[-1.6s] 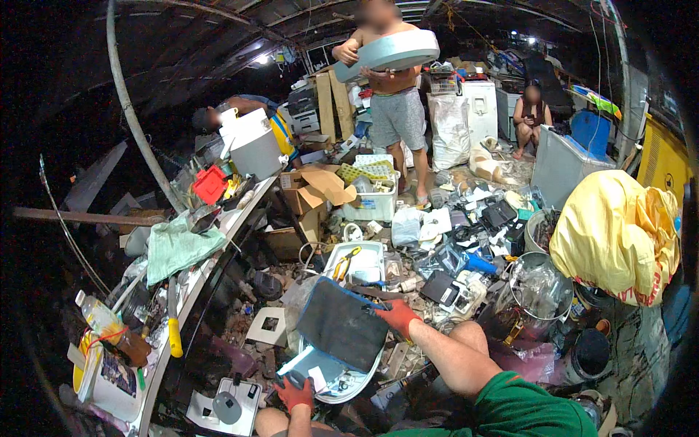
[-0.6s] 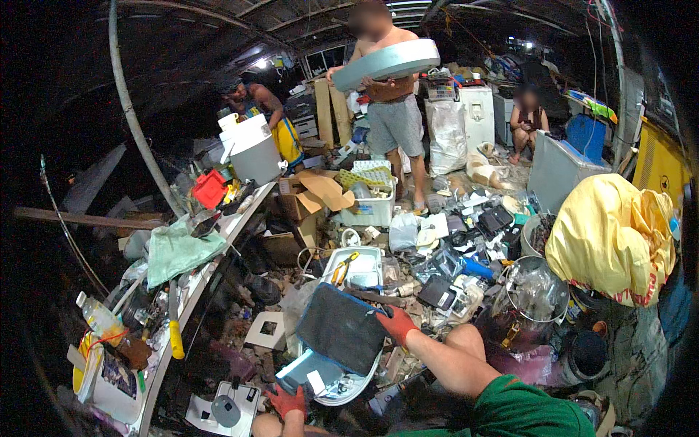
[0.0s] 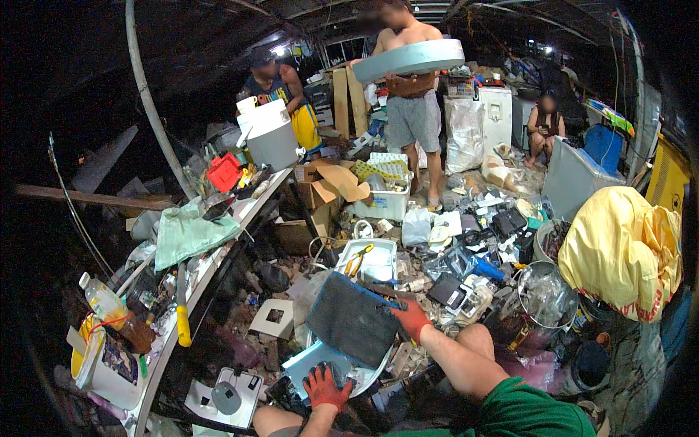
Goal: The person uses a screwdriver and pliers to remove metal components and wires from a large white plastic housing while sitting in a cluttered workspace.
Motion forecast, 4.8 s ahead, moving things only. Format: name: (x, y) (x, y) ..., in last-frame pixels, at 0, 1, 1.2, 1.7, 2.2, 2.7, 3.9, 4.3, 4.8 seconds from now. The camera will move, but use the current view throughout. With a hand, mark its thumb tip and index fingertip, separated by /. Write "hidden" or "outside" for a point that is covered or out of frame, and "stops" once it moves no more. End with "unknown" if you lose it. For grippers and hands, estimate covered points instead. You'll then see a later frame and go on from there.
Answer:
black tool case with blue trim: (353, 321) (341, 308) (341, 316) (333, 317) (333, 319) (327, 325) (326, 347) (318, 353) (331, 349)
rectangular sheet metal plate: (316, 367) (313, 368) (306, 371) (295, 375) hidden hidden hidden hidden hidden
left hand: (351, 384)/(326, 366) (348, 382)/(326, 366) (349, 378)/(324, 363) (334, 371)/(315, 358) (289, 354)/(304, 336) (290, 353)/(316, 336) (293, 359)/(291, 355) (285, 365)/(263, 363) (289, 367)/(267, 366)
right hand: (391, 309)/(392, 304) (392, 305)/(387, 298) (390, 310)/(384, 304) (389, 310)/(382, 307) (387, 310)/(377, 310) (379, 316)/(368, 314) (358, 331)/(361, 322) (361, 329)/(362, 321) (370, 328)/(371, 325)

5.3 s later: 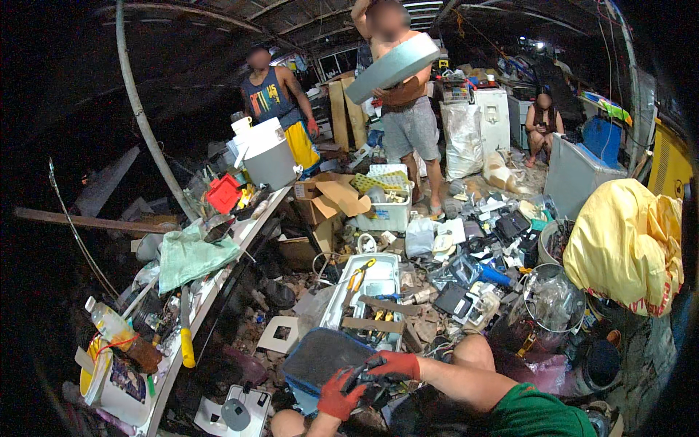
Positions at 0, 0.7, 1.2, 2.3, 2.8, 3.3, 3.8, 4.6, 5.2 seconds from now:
black tool case with blue trim: (324, 358) (324, 358) (324, 358) (324, 358) (324, 358) (324, 358) (324, 358) (323, 369) (354, 359)
yellow and black screwdriver: hidden (412, 375) hidden hidden hidden hidden hidden hidden (401, 384)
left hand: (366, 389)/(354, 371) (276, 385)/(262, 378) (283, 400)/(272, 397) (291, 401)/(279, 399) (294, 400)/(285, 400) unknown
right hand: (369, 376)/(360, 370) (385, 337)/(377, 342) (387, 334)/(383, 333) (390, 332)/(385, 331) (391, 333)/(388, 332) (390, 336)/(386, 336) (396, 335)/(394, 331) (379, 361)/(384, 345) (367, 360)/(378, 354)

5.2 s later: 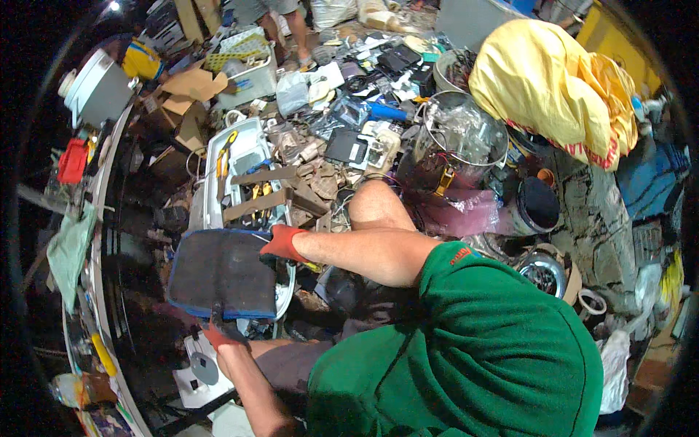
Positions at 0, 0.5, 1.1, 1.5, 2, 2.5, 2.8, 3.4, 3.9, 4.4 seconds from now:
black tool case with blue trim: (223, 273) (202, 235) (434, 68) (441, 83) (444, 111) (458, 138) (447, 146) (477, 150) (475, 143) (466, 148)
rectangular sheet metal plate: (235, 309) (235, 309) (235, 309) (235, 309) (235, 309) (235, 309) (235, 309) (235, 309) (235, 309) (235, 285)
yellow and black screwdriver: (310, 265) hidden hidden hidden hidden (456, 220) (439, 229) (470, 227) (468, 230) (433, 300)
left hand: (216, 302)/(202, 293) (203, 292)/(202, 266) (396, 90)/(412, 86) (417, 109)/(426, 106) (407, 121)/(392, 109) (386, 123)/(387, 120) (381, 138)/(390, 141) (408, 139)/(411, 142) (404, 155)/(407, 158) (229, 314)/(228, 299)
right hand: (261, 255)/(272, 241) (274, 196)/(282, 163) (427, 165)/(457, 111) (419, 150)/(441, 116) (465, 155)/(473, 141) (483, 192)/(476, 192) (475, 194)/(466, 192) (503, 194)/(491, 187) (495, 189)/(486, 190) (445, 237)/(426, 237)

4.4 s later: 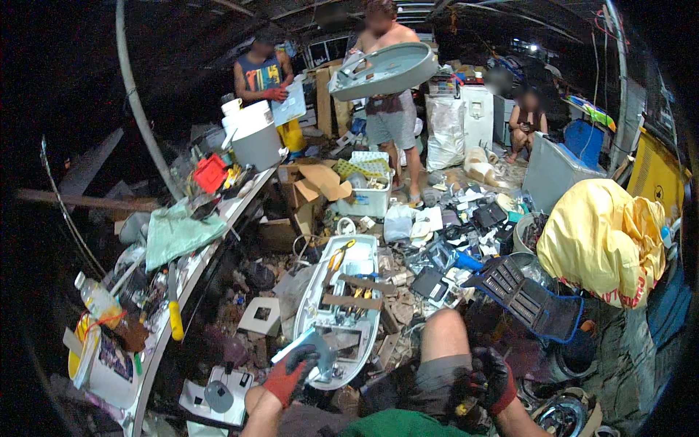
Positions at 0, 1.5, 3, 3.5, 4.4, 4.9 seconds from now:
yellow and black screwdriver: (467, 404) (393, 358) (390, 349) (394, 346) (395, 348) (390, 350)
left hand: (310, 362)/(312, 353) (268, 378)/(252, 366) (272, 375)/(262, 372) (270, 374)/(259, 369) (277, 372)/(276, 370) (279, 370)/(275, 366)
right hand: (489, 359)/(476, 357) (396, 370)/(393, 355) (388, 358)/(387, 347) (392, 358)/(395, 342) (394, 357)/(390, 347) (392, 358)/(387, 349)

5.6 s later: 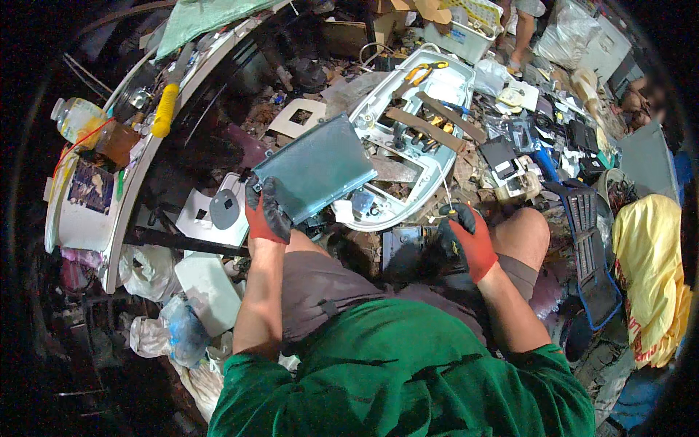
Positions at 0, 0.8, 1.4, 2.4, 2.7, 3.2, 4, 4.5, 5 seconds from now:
rectangular sheet metal plate: (315, 169) (253, 180) (219, 286) (221, 298) (222, 302) (239, 314) (222, 321) (215, 293) (226, 267)
yellow and black screwdriver: (451, 211) (376, 186) (396, 131) hidden hidden hidden hidden hidden hidden
left hand: (269, 183)/(265, 173) (211, 201)/(216, 202) (198, 309)/(204, 310) (201, 321)/(192, 319) (210, 320)/(198, 311) (213, 340)/(216, 337) (243, 309)/(249, 310) (237, 292)/(246, 290) (225, 299)/(230, 290)
right hand: (447, 222)/(446, 208) (389, 212)/(382, 183) (385, 142)/(384, 135) (416, 183)/(410, 182) (460, 213)/(454, 208) (442, 219)/(436, 215) (449, 219)/(442, 215) (453, 218)/(448, 211) (454, 217)/(451, 205)

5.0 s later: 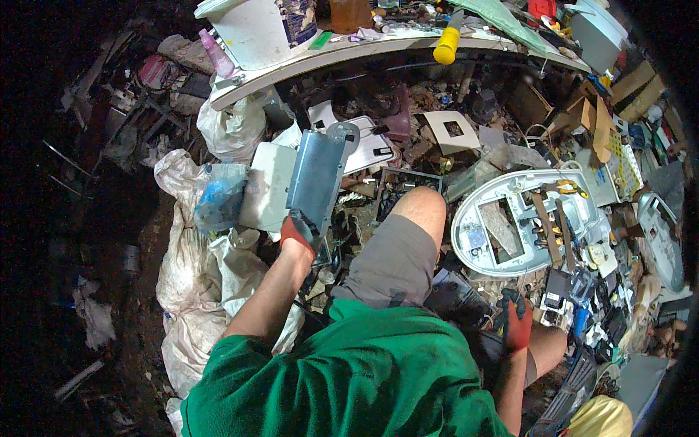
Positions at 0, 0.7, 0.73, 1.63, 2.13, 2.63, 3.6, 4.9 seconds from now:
rectangular sheet metal plate: (317, 184) (296, 222) (300, 223) (300, 211) (321, 213) (348, 217) stops
yellow and black screwdriver: hidden hidden hidden (494, 285) (512, 242) (534, 250) hidden (505, 231)
left hand: (296, 208)/(306, 204) (320, 223)/(316, 220) (329, 224)/(325, 221) (279, 203)/(285, 210) (394, 205)/(395, 208) (439, 234)/(448, 205) (449, 212)/(436, 194) (466, 269)/(477, 259)
right hand: (513, 303)/(517, 294) (497, 303)/(501, 296) (497, 303)/(501, 295) (484, 305)/(497, 281) (502, 251)/(516, 240) (529, 255)/(542, 243) (504, 239)/(505, 223) (579, 247)/(574, 246)

